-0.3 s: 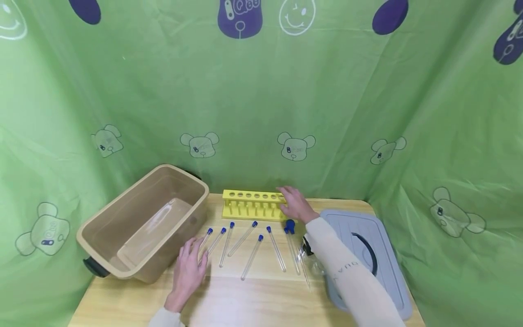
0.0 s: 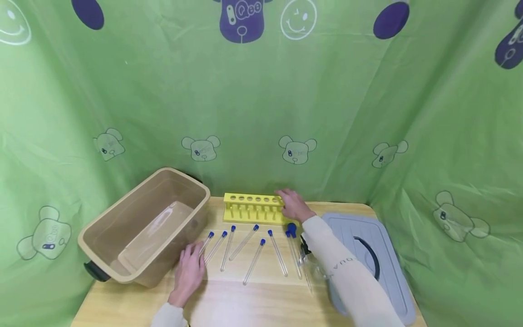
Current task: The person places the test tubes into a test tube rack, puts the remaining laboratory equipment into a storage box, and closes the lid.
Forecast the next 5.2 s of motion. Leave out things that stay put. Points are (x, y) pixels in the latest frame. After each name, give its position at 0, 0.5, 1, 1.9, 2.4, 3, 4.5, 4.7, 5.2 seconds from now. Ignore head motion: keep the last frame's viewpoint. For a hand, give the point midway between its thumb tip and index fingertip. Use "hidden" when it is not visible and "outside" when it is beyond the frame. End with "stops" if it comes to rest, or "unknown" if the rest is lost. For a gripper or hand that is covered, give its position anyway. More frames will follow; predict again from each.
yellow test tube rack: (257, 208) (256, 207) (257, 207) (265, 209) (263, 230) (254, 269) (244, 301) (246, 294) (249, 280)
blue-capped test tube: (202, 248) (201, 247) (201, 244) (201, 243) (196, 249) (188, 254) (199, 256) stops
left hand: (217, 247) (212, 254) (212, 248) (219, 248) (210, 247) (202, 248) (210, 246) stops
right hand: (293, 200) (295, 201) (294, 200) (310, 204) (313, 225) (306, 258) (296, 292) (298, 287) (298, 272)

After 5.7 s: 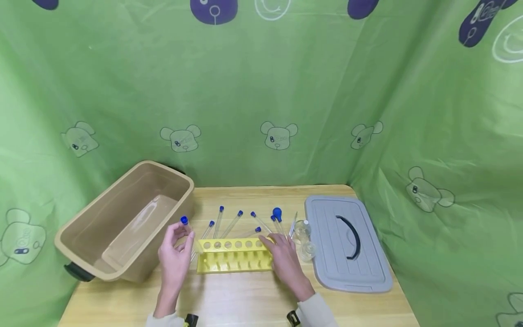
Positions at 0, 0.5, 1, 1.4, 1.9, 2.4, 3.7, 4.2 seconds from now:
blue-capped test tube: (193, 239) (200, 230) (205, 230) (206, 231) (207, 235) (210, 238) stops
left hand: (204, 228) (212, 219) (217, 219) (219, 220) (221, 225) (223, 230) (202, 238) (209, 242)
right hand: (282, 243) (282, 238) (282, 235) (282, 234) (282, 233) (282, 234) (284, 233) (287, 234)

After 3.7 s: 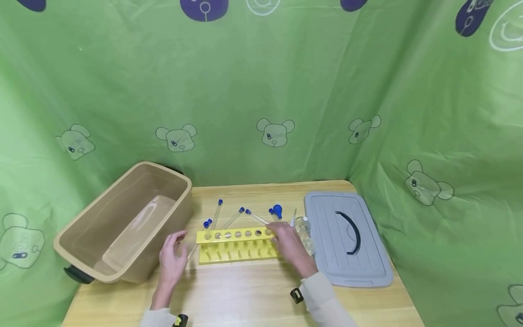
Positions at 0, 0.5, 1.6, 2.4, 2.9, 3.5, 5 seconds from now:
blue-capped test tube: (198, 243) (197, 245) (190, 242) (188, 241) (207, 233) (218, 233) (218, 236)
left hand: (201, 238) (208, 242) (203, 239) (200, 233) (217, 219) (228, 215) (231, 222)

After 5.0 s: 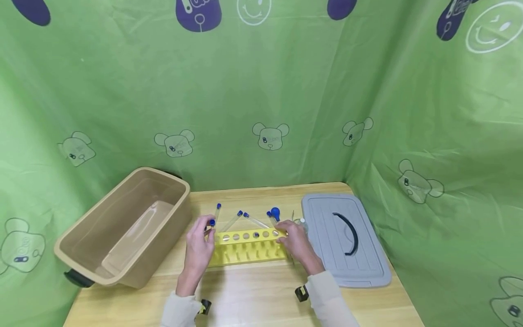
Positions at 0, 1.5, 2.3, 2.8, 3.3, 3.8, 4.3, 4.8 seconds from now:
left hand: (228, 223) (218, 215) (223, 203) (227, 206) (228, 209) stops

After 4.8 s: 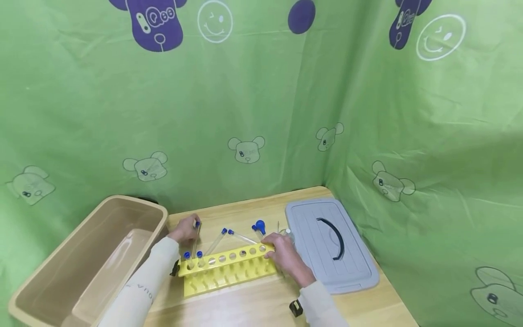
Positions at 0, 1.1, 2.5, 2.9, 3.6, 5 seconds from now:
blue-capped test tube: (195, 242) (196, 219) (206, 246) (207, 250) (209, 257) (209, 264)
left hand: (211, 229) (210, 200) (219, 228) (221, 233) (223, 240) (224, 229)

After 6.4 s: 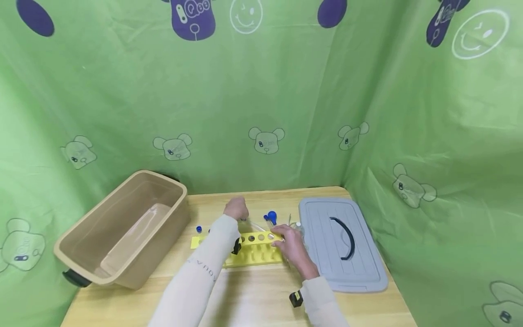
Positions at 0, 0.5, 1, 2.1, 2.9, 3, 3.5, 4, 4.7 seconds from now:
blue-capped test tube: hidden hidden hidden hidden (229, 199) (229, 200) (228, 209) (227, 223) (227, 230)
left hand: (256, 214) (254, 214) (254, 217) (252, 202) (252, 187) (252, 187) (246, 194) (241, 210) (240, 219)

